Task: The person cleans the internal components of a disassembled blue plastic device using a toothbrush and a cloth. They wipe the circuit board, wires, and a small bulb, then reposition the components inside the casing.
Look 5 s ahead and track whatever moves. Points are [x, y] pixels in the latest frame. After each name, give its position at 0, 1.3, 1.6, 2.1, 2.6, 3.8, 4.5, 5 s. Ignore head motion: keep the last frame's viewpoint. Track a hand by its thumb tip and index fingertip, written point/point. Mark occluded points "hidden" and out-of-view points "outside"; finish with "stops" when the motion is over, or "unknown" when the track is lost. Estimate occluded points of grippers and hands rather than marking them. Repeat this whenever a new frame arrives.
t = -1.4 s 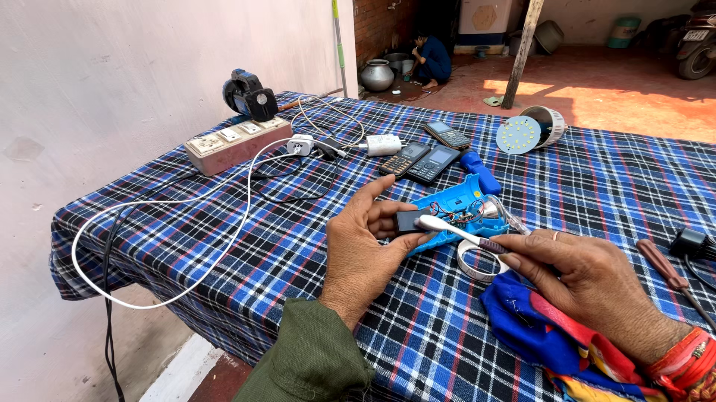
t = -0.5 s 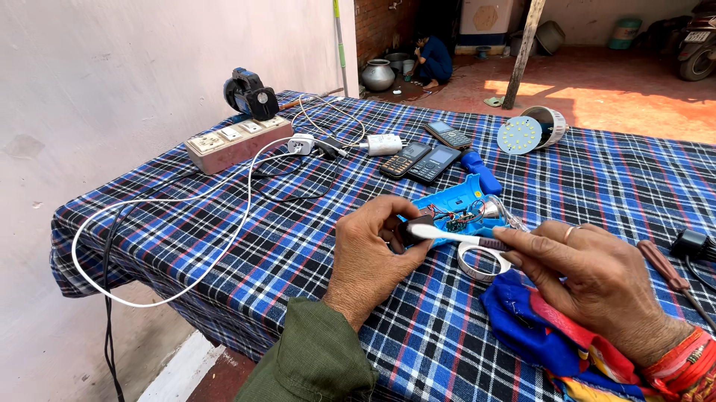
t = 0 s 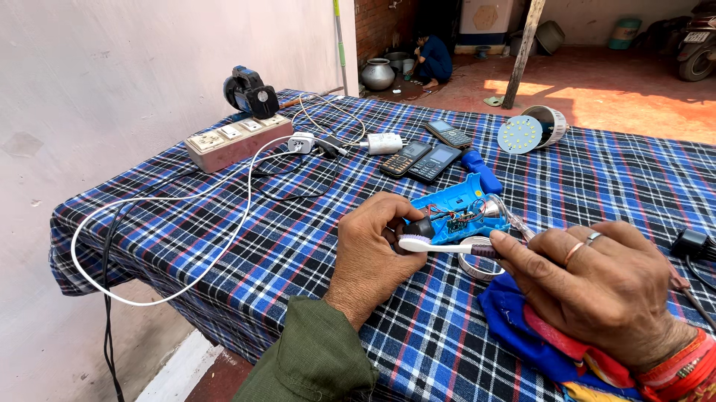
white and purple toothbrush: [472, 249] [491, 229] [485, 237] [490, 232] [470, 256] [465, 256] [487, 237] [492, 234]
small black battery: [416, 230] [414, 211] [416, 221] [416, 218] [413, 230] [418, 228] [405, 229] [405, 230]
left hand: [428, 248]/[422, 223] [420, 230]/[413, 198] [409, 214]/[415, 204] [424, 230]/[411, 201] [428, 240]/[410, 193] [431, 240]/[402, 181] [430, 243]/[424, 196] [426, 242]/[416, 200]
right hand: [506, 264]/[496, 238] [517, 260]/[510, 226] [508, 265]/[505, 233] [515, 265]/[508, 236] [503, 285]/[487, 252] [498, 287]/[482, 252] [510, 265]/[502, 237] [516, 261]/[507, 228]

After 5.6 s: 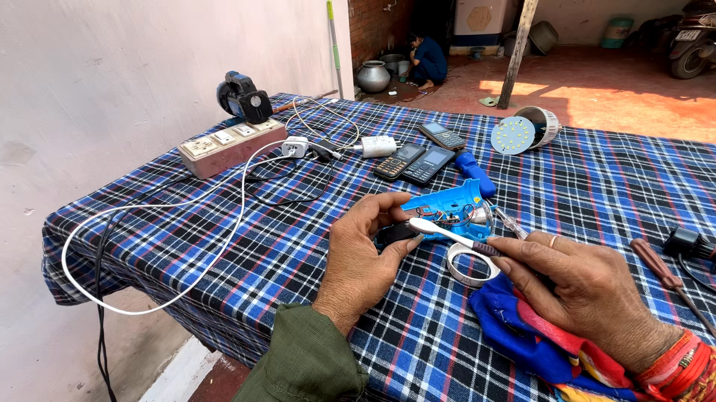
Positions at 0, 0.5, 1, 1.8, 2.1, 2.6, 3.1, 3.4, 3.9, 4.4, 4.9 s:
white and purple toothbrush: [473, 245] [474, 246] [495, 228] [473, 246] [487, 240] [479, 247] [475, 248] [485, 245] [485, 246] [481, 249] [479, 251]
small black battery: [397, 233] [398, 232] [404, 226] [410, 226] [405, 228] [407, 232] [403, 233] stops
left hand: [419, 243]/[409, 200] [420, 243]/[408, 197] [403, 216]/[412, 208] [413, 235]/[418, 213] [415, 238]/[414, 210] [419, 250]/[416, 210] stops
right hand: [499, 271]/[492, 243] [499, 270]/[493, 245] [518, 256]/[516, 234] [494, 275]/[490, 246] [508, 271]/[504, 244] [499, 272]/[499, 245] [500, 275]/[496, 249] [508, 274]/[505, 245] [510, 276]/[508, 248] [506, 277]/[502, 251] [502, 279]/[497, 252]

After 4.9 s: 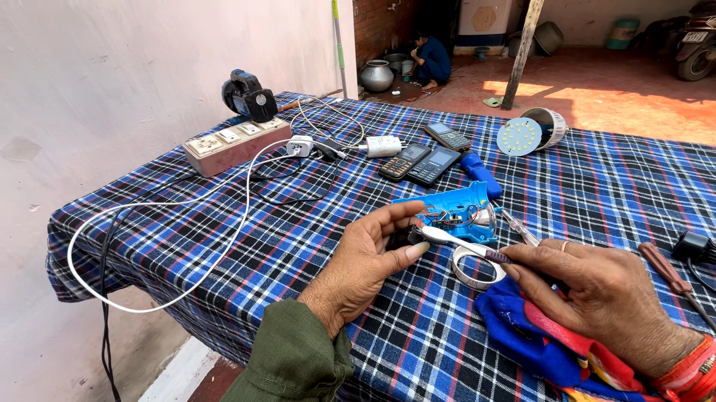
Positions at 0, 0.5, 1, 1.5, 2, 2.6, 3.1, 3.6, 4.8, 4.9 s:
white and purple toothbrush: [487, 252] [498, 248] [473, 261] [472, 266] [474, 269] [504, 234] [516, 222] stops
small black battery: [406, 237] [408, 237] [406, 240] [407, 239] [406, 239] [401, 229] [378, 219] [373, 228] hidden hidden
left hand: [426, 252]/[423, 209] [423, 251]/[422, 206] [424, 258]/[426, 209] [425, 257]/[427, 209] [426, 255]/[423, 209] [419, 237]/[411, 206] [398, 226]/[390, 196] [384, 240]/[384, 210] [435, 251]/[426, 216] [438, 251]/[429, 216]
right hand: [510, 281]/[505, 254] [527, 279]/[523, 251] [498, 290]/[482, 256] [496, 296]/[482, 262] [500, 294]/[486, 261] [520, 265]/[513, 241] [531, 253]/[528, 229] [525, 242]/[529, 229] [535, 238]/[534, 222] [538, 238]/[536, 220]

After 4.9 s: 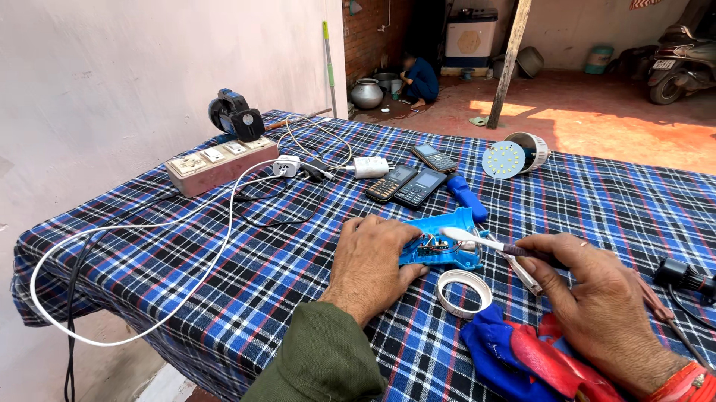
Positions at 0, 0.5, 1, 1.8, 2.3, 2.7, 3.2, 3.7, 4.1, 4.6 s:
white and purple toothbrush: [505, 248] [495, 252] [510, 242] [516, 240] [522, 264] [546, 287] stops
blue plastic torch casing: [434, 241] [437, 246] [438, 246] [439, 247] [439, 252] [428, 253] [419, 249] stops
small circuit board with wires: [432, 247] [432, 247] [432, 247] [442, 252] [439, 260] [435, 258] [426, 259] stops
left hand: [426, 276]/[416, 240] [435, 283]/[417, 243] [422, 255]/[423, 248] [431, 258]/[418, 256] [425, 287]/[415, 249] [430, 284]/[416, 247] [433, 285]/[419, 248] [435, 285]/[419, 246] [436, 286]/[417, 251] [434, 287]/[419, 252]
right hand: [525, 264]/[523, 246] [530, 267]/[526, 246] [539, 262]/[537, 244] [547, 257]/[548, 238] [536, 260]/[554, 241] [440, 273]/[439, 247] [430, 269]/[435, 254] [426, 266]/[437, 252] [426, 264]/[437, 251] [428, 257]/[437, 250]

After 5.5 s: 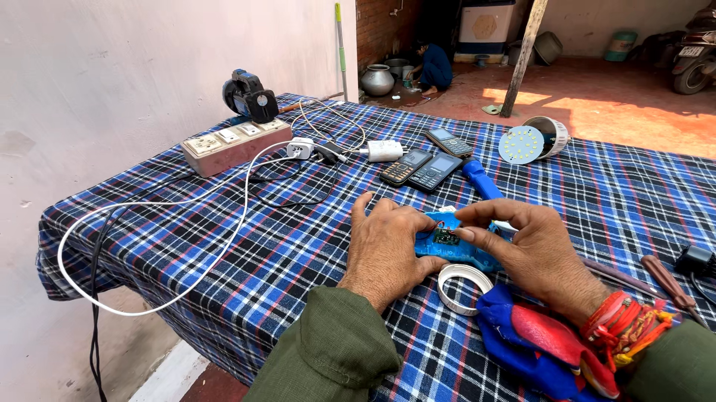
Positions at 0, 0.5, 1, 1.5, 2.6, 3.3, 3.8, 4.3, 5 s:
white and purple toothbrush: [584, 262] [584, 262] [584, 262] [584, 262] [569, 244] [510, 203] [502, 203] [493, 220] [501, 226]
small circuit board with wires: [446, 237] [450, 236] [452, 234] [445, 220] [439, 214] stops
left hand: [448, 270]/[433, 235] [460, 281]/[435, 224] [452, 251]/[451, 225] [445, 220]/[444, 223] [436, 206]/[433, 220] [432, 203]/[435, 224] [432, 203]/[431, 225] stops
right hand: [463, 239]/[458, 220] [467, 225]/[471, 194] [468, 216]/[472, 191] [499, 206]/[496, 191] [564, 263]/[565, 244] [512, 227]/[504, 210] [518, 225]/[506, 209] [523, 242]/[499, 222] [536, 246]/[507, 221]

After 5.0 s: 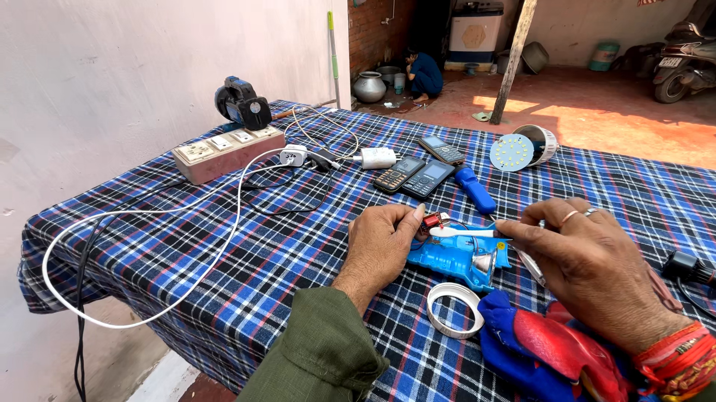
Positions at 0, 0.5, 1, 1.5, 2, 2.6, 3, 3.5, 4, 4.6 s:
white and purple toothbrush: [496, 233] [497, 219] [505, 227] [503, 221] [507, 221] [481, 238] [488, 246] [489, 197] [461, 216] [469, 210]
left hand: [424, 211]/[423, 233] [422, 211]/[422, 234] [419, 209]/[420, 231] [419, 211]/[420, 231] [419, 211]/[419, 233] [420, 212]/[417, 241] [421, 212]/[420, 235] [427, 211]/[424, 233] [450, 239]/[428, 231] [445, 243]/[431, 224]
right hand: [529, 253]/[500, 228] [513, 232]/[504, 213] [523, 239]/[514, 222] [522, 233]/[511, 218] [534, 228]/[517, 218] [503, 257]/[479, 232] [514, 259]/[494, 234] [483, 216]/[484, 195] [460, 231]/[457, 215] [458, 225]/[461, 212]

